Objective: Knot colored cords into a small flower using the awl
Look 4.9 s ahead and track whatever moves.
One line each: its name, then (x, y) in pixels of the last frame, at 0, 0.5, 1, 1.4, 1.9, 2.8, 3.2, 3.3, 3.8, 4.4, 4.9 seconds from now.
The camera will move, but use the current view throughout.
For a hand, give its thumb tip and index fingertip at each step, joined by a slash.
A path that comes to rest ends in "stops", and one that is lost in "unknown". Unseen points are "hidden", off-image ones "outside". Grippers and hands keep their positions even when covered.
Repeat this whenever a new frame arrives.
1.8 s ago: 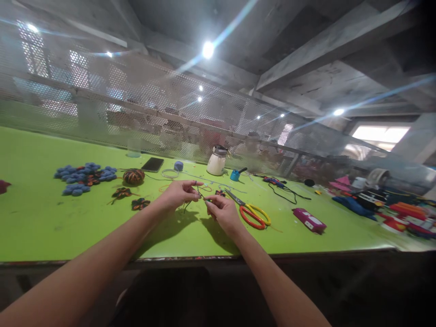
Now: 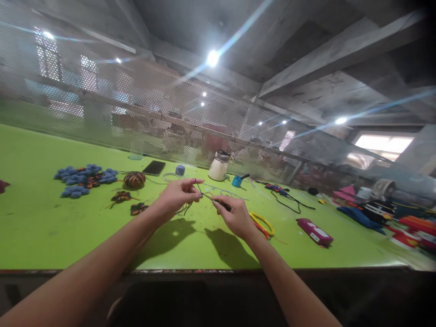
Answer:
green-handled awl (hook tool): (222, 203) (216, 213) (212, 209) (208, 208) (209, 201) (224, 180) (217, 186) (217, 186) (216, 187) (209, 206) (201, 191)
dark multicolored working cord: (202, 193) (204, 194) (203, 194) (201, 191) (197, 192) (187, 192) (188, 193) (188, 193) (190, 193) (189, 195) (189, 185)
left hand: (205, 196)/(204, 183) (203, 196)/(206, 184) (203, 196)/(203, 182) (203, 193)/(204, 182) (199, 193)/(198, 184) (195, 188)/(194, 183) (198, 187)/(197, 182) (198, 188)/(197, 182) (199, 189)/(199, 183) (199, 192)/(197, 188) (196, 185)/(195, 172)
right hand: (215, 203)/(208, 200) (209, 203)/(205, 205) (206, 202)/(205, 206) (204, 197)/(203, 201) (208, 200)/(203, 199) (223, 182)/(222, 178) (216, 190)/(216, 186) (217, 190)/(216, 186) (215, 191)/(215, 187) (213, 217)/(209, 207) (198, 195)/(193, 190)

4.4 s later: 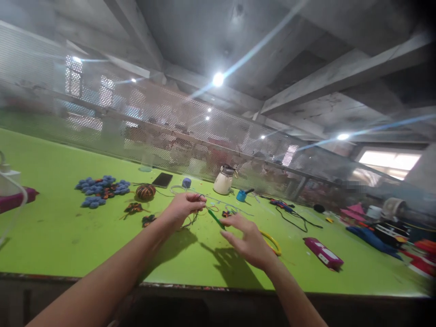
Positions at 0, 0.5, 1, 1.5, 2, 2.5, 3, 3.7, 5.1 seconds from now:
green-handled awl (hook tool): (217, 220) (210, 205) (212, 206) (215, 211) (215, 207) (215, 209) (222, 207) (224, 205) (239, 198)
dark multicolored working cord: (199, 208) (199, 198) (200, 199) (202, 201) (206, 196) (203, 202) (210, 205) (210, 202) (222, 194)
left hand: (209, 205)/(206, 202) (206, 199)/(204, 186) (205, 202)/(203, 190) (208, 207)/(200, 186) (212, 203)/(201, 181) (200, 191)/(203, 185) (210, 202)/(204, 213) (205, 194)/(204, 196) (199, 206)/(203, 206)
right hand: (221, 231)/(217, 221) (207, 208)/(202, 203) (208, 207)/(202, 197) (210, 211)/(204, 200) (213, 209)/(208, 200) (212, 213)/(207, 202) (220, 213)/(216, 202) (221, 211)/(217, 200) (236, 199)/(235, 189)

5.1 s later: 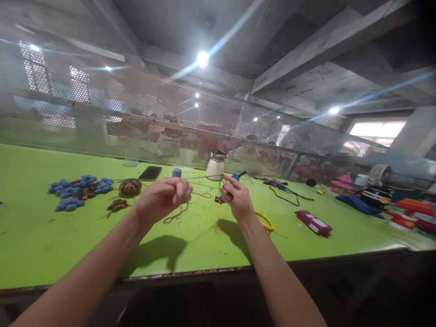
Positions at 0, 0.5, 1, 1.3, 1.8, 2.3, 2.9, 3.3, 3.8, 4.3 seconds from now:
green-handled awl (hook tool): (227, 183) (217, 186) (208, 193) (205, 196) (203, 199) (206, 194) (206, 197) stops
dark multicolored working cord: (206, 180) (198, 184) (193, 186) (189, 192) (187, 194) (190, 191) (190, 194) (188, 194) (187, 195) (186, 191)
left hand: (179, 195)/(181, 195) (182, 186)/(175, 194) (192, 187)/(190, 174) (192, 193)/(191, 179) (184, 192)/(191, 184) (186, 187)/(181, 193) (189, 189)/(189, 181) (192, 192)/(194, 179) (194, 194)/(197, 188) (193, 195)/(191, 171)
right hand: (223, 183)/(222, 174) (213, 191)/(210, 180) (204, 197)/(199, 188) (200, 200)/(193, 193) (197, 203)/(190, 195) (203, 199)/(197, 191) (200, 200)/(194, 193) stops

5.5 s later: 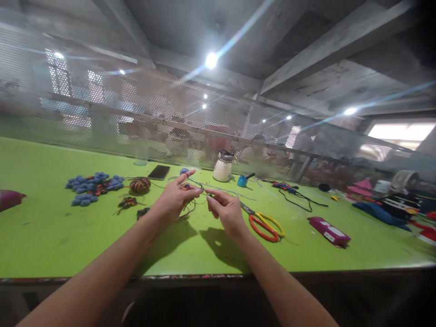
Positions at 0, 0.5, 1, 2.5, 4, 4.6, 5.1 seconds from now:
left hand: (204, 191)/(195, 171) (203, 191)/(194, 168) (201, 191)/(199, 175) (198, 188)/(199, 170) (203, 199)/(210, 183) (202, 193)/(206, 174) (195, 188)/(190, 188)

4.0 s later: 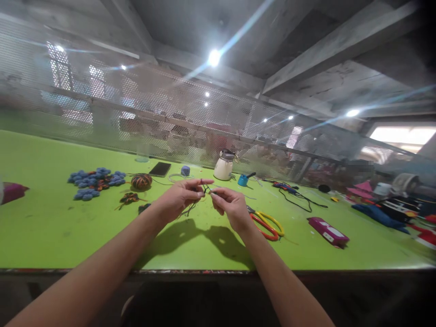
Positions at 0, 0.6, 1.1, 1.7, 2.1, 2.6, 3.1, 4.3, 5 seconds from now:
green-handled awl (hook tool): (216, 193) (217, 193) (217, 197) (221, 196) (217, 197) (218, 206) (219, 202) (216, 200) (229, 187)
left hand: (205, 196)/(212, 180) (204, 190)/(209, 172) (197, 185)/(192, 185) (197, 186)/(199, 178) (205, 198)/(207, 172) (206, 192)/(202, 160) (208, 191)/(199, 162) (195, 176)/(200, 174) (189, 189)/(201, 175)
right hand: (212, 196)/(210, 195) (214, 194)/(213, 193) (212, 198)/(210, 196) (214, 198)/(211, 195) (211, 197)/(210, 196) (211, 196)/(211, 197) (213, 193)/(212, 193) (211, 201)/(203, 193) (228, 191)/(224, 179)

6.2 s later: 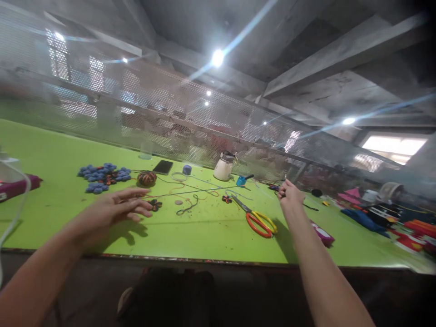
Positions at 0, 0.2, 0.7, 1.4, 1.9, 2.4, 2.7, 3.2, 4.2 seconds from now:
green-handled awl (hook tool): (266, 182) (269, 181) (227, 184) (231, 186) (239, 183) (233, 187) (234, 186) (227, 190) (220, 194)
dark multicolored working cord: (218, 189) (217, 209) (210, 190) (215, 187) (228, 180) (215, 184) (217, 184) (210, 187) (210, 187)
left hand: (144, 204)/(149, 192) (153, 209)/(164, 191) (177, 176)/(193, 187) (192, 181)/(191, 176) (226, 183)/(221, 195) (194, 169)/(196, 160) (191, 166)/(186, 176) (195, 174)/(188, 183) (213, 191)/(212, 174)

